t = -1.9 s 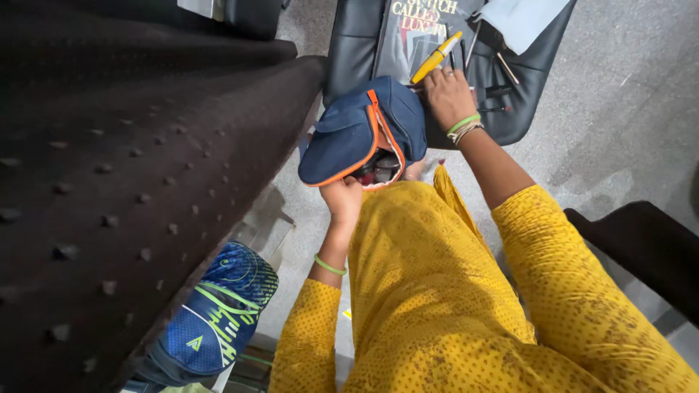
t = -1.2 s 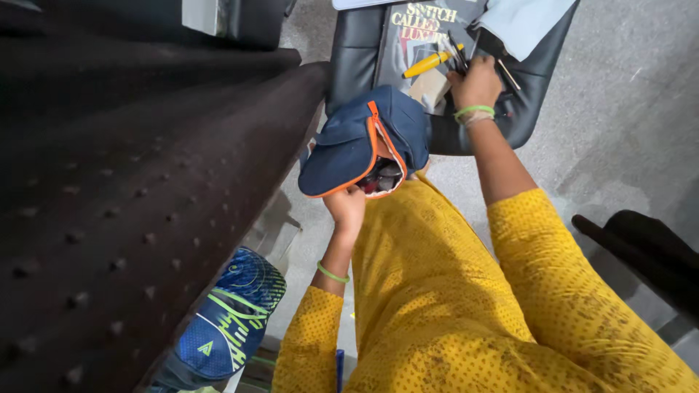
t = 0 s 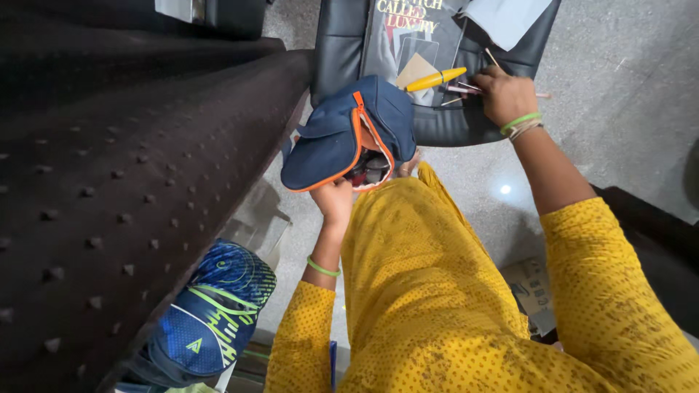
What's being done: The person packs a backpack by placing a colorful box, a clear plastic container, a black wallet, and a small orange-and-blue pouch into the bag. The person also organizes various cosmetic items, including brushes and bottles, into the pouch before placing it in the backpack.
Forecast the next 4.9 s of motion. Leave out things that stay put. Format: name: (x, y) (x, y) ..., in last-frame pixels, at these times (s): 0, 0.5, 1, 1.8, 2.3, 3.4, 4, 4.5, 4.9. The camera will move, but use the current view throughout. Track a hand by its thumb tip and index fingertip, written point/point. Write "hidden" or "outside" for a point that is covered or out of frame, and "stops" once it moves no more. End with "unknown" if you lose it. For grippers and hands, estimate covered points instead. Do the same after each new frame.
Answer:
navy pouch with orange zippers: (352, 134) (349, 135) (349, 135) (361, 127) (373, 120) (446, 70) (439, 72) (452, 79) (442, 56)
bunch of makeup brushes and pencils: (486, 91) (472, 122) (457, 103) (463, 101) (448, 98) (523, 117) (487, 105) (534, 88) (469, 70)
yellow mascara tube: (435, 80) (435, 80) (435, 88) (446, 114) (437, 79) (500, 109) (480, 83) (508, 83) (460, 58)
left hand: (338, 175)/(338, 165) (337, 172)/(337, 163) (337, 173)/(336, 162) (341, 174)/(336, 148) (353, 161)/(344, 126) (433, 143)/(439, 118) (386, 135)/(387, 125) (401, 48)/(409, 24) (399, 24)/outside
right hand: (483, 89)/(475, 81) (459, 119)/(464, 120) (449, 107)/(444, 90) (448, 110)/(435, 102) (421, 102)/(433, 85) (491, 118)/(494, 101) (476, 100)/(487, 93) (506, 84)/(508, 73) (431, 75)/(459, 60)

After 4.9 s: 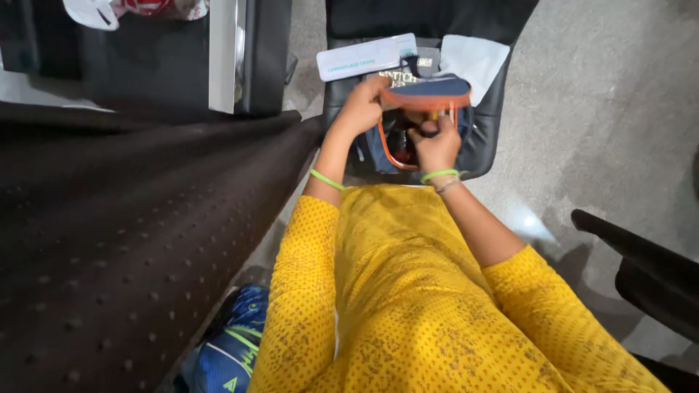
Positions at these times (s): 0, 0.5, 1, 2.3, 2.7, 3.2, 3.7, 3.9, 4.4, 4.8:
navy pouch with orange zippers: (415, 118) (419, 121) (416, 124) (416, 130) (412, 130) (404, 131) (410, 132) stops
bunch of makeup brushes and pencils: (437, 126) (453, 127) (460, 163) (456, 167) (439, 151) (406, 164) (405, 181) (414, 185) (425, 197) (436, 201)
yellow mascara tube: (434, 116) (452, 114) (466, 150) hidden hidden hidden hidden hidden hidden hidden
left hand: (381, 100)/(393, 81) (372, 112)/(380, 104) (359, 111)/(364, 104) (376, 124)/(383, 104) (378, 128)/(378, 128) (385, 174)/(386, 173) (374, 167)/(373, 166) (379, 171)/(377, 169) (382, 168)/(382, 168) (381, 164)/(379, 165)
right hand: (410, 131)/(429, 118) (430, 128)/(447, 113) (448, 159)/(459, 144) (450, 161)/(445, 146) (419, 147)/(426, 133) (384, 154)/(394, 148) (387, 176)/(400, 170) (399, 190)/(407, 178) (411, 194)/(416, 183) (422, 203)/(423, 192)

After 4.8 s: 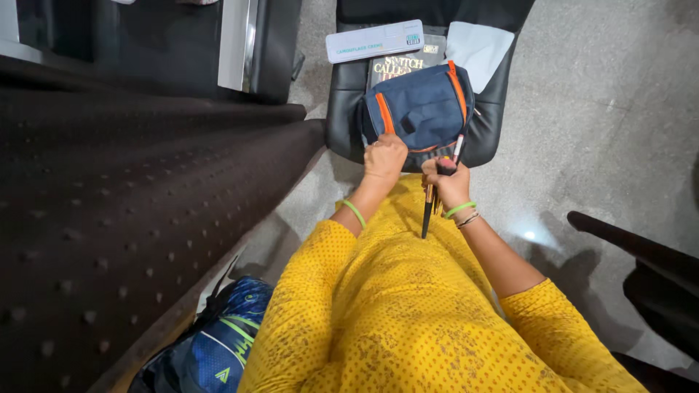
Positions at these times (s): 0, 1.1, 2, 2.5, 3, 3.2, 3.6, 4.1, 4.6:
navy pouch with orange zippers: (419, 108) (416, 114) (419, 110) (418, 107) (418, 105) (415, 104) (414, 99) (415, 94) (428, 83)
bunch of makeup brushes and pencils: (441, 177) (415, 177) (409, 168) (461, 160) (503, 118) (502, 84) (491, 49) (529, 43) (531, 136)
left hand: (387, 141)/(385, 142) (400, 175)/(398, 167) (392, 152)/(378, 160) (388, 148)/(374, 154) (388, 152)/(381, 153) (389, 146)/(385, 150) (391, 140)/(384, 149) (389, 96)/(381, 107) (381, 43)/(381, 18)
right hand: (427, 180)/(429, 168) (400, 157)/(403, 162) (400, 163)/(409, 161) (448, 156)/(455, 150) (468, 127)/(486, 114) (464, 100)/(481, 84) (456, 64)/(465, 52) (518, 18)/(527, 15) (554, 105)/(509, 117)

